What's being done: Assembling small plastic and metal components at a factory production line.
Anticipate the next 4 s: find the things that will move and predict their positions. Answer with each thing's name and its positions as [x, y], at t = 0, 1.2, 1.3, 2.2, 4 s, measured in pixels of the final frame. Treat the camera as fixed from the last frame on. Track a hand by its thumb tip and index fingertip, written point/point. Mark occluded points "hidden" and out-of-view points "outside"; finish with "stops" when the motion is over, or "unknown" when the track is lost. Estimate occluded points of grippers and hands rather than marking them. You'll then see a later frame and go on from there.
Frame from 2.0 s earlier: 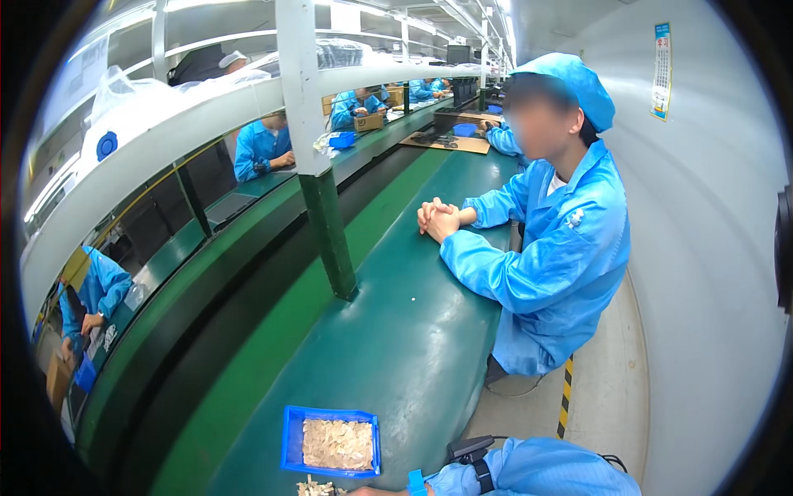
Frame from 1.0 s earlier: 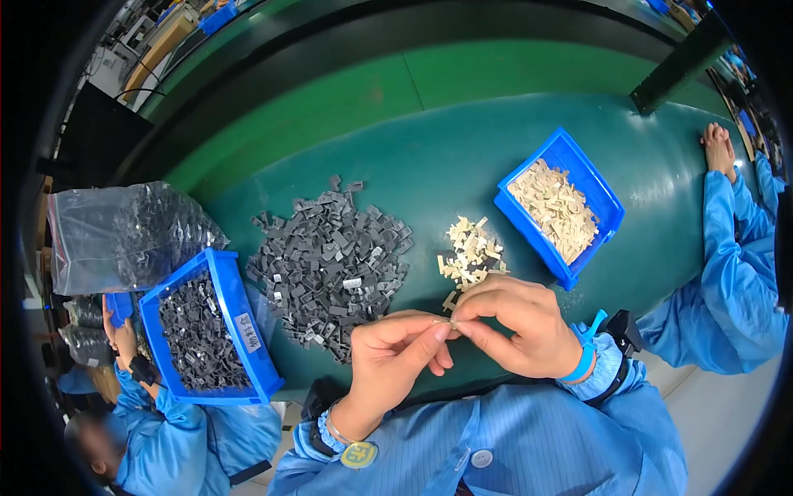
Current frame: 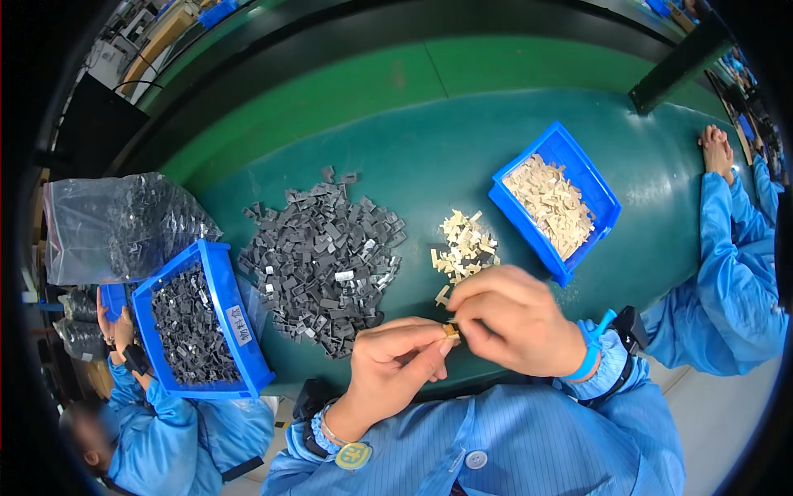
small black and gold flex strip: [451, 331] [447, 319] [449, 321] [442, 308] [488, 269]
left hand: [443, 344]/[450, 337] [443, 330]/[455, 324] [446, 334]/[459, 327] [437, 326]/[442, 308] [396, 258]/[392, 241]
right hand: [469, 322]/[475, 316] [462, 327]/[465, 316] [462, 326]/[464, 317] [453, 321]/[450, 312] [501, 280]/[503, 275]

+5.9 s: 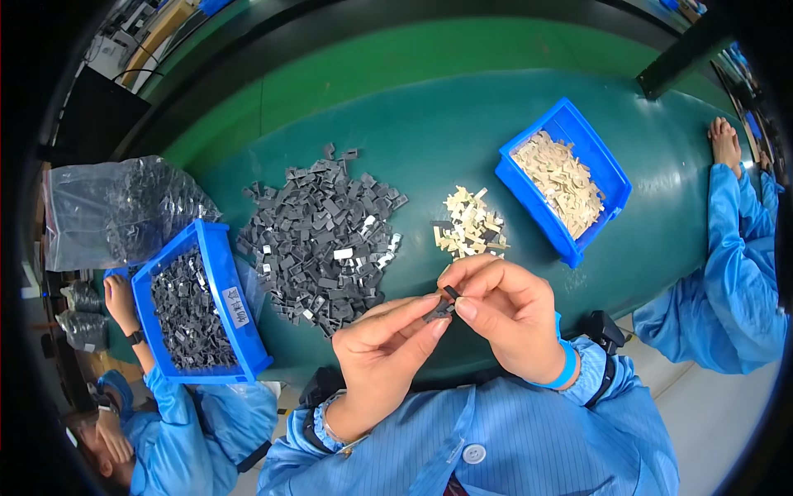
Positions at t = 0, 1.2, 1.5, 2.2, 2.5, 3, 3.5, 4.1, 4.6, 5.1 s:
small black and gold flex strip: [451, 294] [449, 316] [451, 327] [448, 324] [450, 308] hidden hidden hidden hidden hidden
small dark gray plastic piece: [437, 311] [439, 328] [441, 331] [442, 327] [444, 314] [254, 364] hidden hidden hidden hidden
left hand: [437, 328]/[434, 295] [439, 344]/[438, 318] [441, 344]/[444, 307] [448, 341]/[451, 304] [431, 326]/[447, 302] [246, 383]/[233, 355] [199, 336]/[179, 312] [405, 303]/[403, 275] [415, 293]/[414, 266] [443, 265]/[441, 243]
right hand: [462, 309]/[463, 298] [459, 325]/[462, 311] [463, 318]/[456, 316] [454, 321]/[459, 326] [458, 311]/[459, 315] [478, 275]/[481, 262] [454, 258]/[448, 240] [456, 248]/[455, 239] [457, 247]/[458, 238] [458, 243]/[462, 237]

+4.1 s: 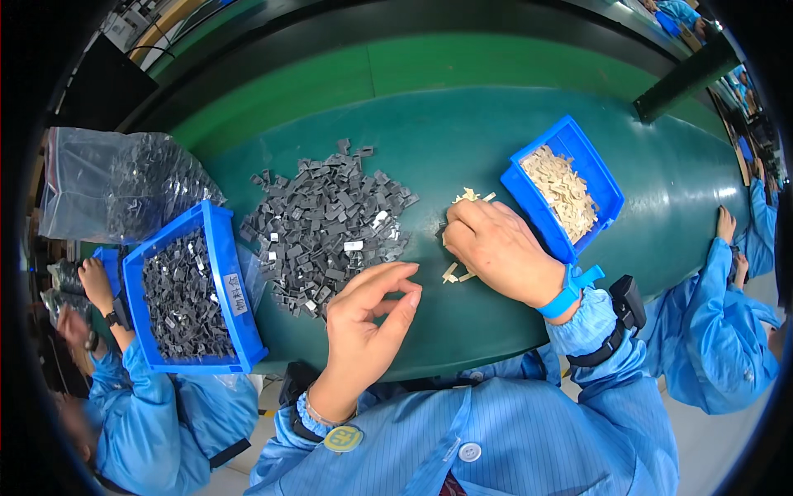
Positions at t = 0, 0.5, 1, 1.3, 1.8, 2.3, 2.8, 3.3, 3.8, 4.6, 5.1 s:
small black and gold flex strip: hidden hidden [457, 245] [461, 243] [454, 241] [453, 260] [459, 283] [451, 271] [453, 277] [417, 271] [464, 297]
cream backing paper: hidden hidden hidden hidden hidden hidden hidden [463, 286] [458, 291] [549, 218] hidden
left hand: [414, 295]/[413, 268] [423, 287]/[423, 260] [451, 260]/[449, 241] [448, 258]/[450, 241] [446, 253]/[451, 248] [446, 267]/[451, 268] [453, 289]/[458, 279] [442, 286]/[450, 280] [444, 293]/[446, 276] [414, 281]/[417, 268] [447, 319]/[469, 309]
right hand: [462, 247]/[461, 238] [462, 246]/[464, 238] [467, 241]/[471, 235] [470, 233]/[471, 218] [468, 237]/[470, 225] [466, 255]/[466, 250] [471, 281]/[475, 268] [475, 283]/[463, 274] [471, 287]/[461, 285] [568, 224]/[566, 220] [583, 221]/[586, 215]

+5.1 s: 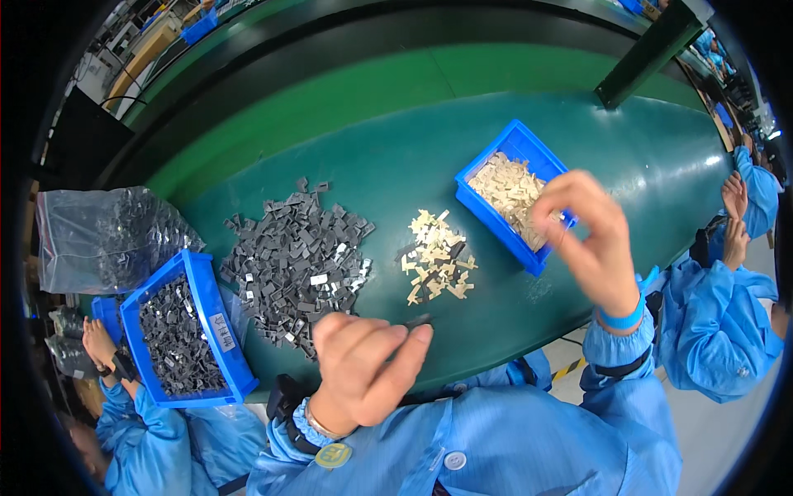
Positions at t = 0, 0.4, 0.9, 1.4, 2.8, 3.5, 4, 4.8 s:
small black and gold flex strip: [418, 321] [430, 338] [443, 299] [456, 259] [417, 285] stops
left hand: [406, 342]/[420, 333] [422, 358]/[441, 355] [407, 311]/[395, 277] [379, 242]/[373, 233] [406, 322]/[397, 289] stops
right hand: [535, 228]/[538, 221] [456, 336]/[453, 325] [459, 289]/[463, 283] [462, 276]/[465, 267] [429, 300]/[431, 295] [419, 305]/[425, 293] [419, 304]/[432, 299] [423, 299]/[430, 295]

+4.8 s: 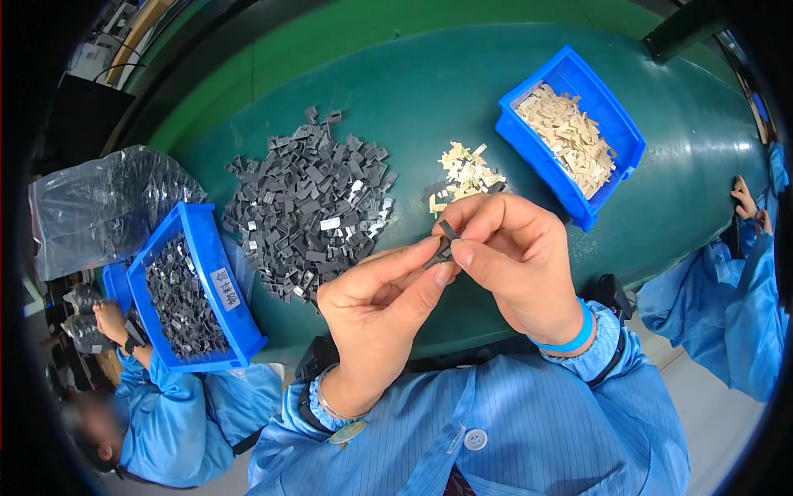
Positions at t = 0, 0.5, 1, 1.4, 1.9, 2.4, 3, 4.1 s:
small black and gold flex strip: [449, 232] [452, 236] [450, 238] [453, 239] [436, 238] [487, 240] [447, 281] [457, 291]
small dark gray plastic piece: [439, 254] [439, 255] [439, 256] [434, 256] [429, 256] [485, 247] [437, 287] [451, 294]
right hand: [459, 250]/[468, 246] [462, 256]/[473, 250] [454, 257]/[473, 250] [454, 266]/[467, 253] [446, 259]/[459, 244] [477, 260]/[496, 225] [450, 296]/[459, 287] [475, 290]/[467, 301]

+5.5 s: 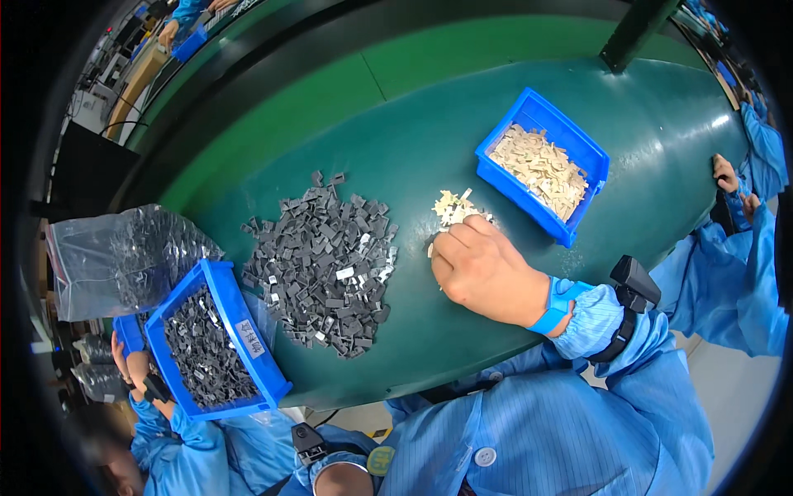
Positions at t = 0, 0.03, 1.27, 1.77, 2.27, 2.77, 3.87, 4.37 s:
small black and gold flex strip: hidden hidden [452, 277] [459, 312] [460, 311] [443, 294] [446, 296] [369, 308]
left hand: outside outside [435, 339]/[448, 316] [456, 325]/[472, 311] [456, 323]/[462, 307] [439, 312]/[449, 300] [444, 315]/[442, 296] [366, 324]/[379, 308]
right hand: [454, 273]/[458, 270] [453, 273]/[457, 269] [462, 281]/[460, 270] [476, 317]/[461, 294] [474, 310]/[473, 297] [486, 276]/[473, 273] [458, 305]/[446, 301] [544, 239]/[542, 231]

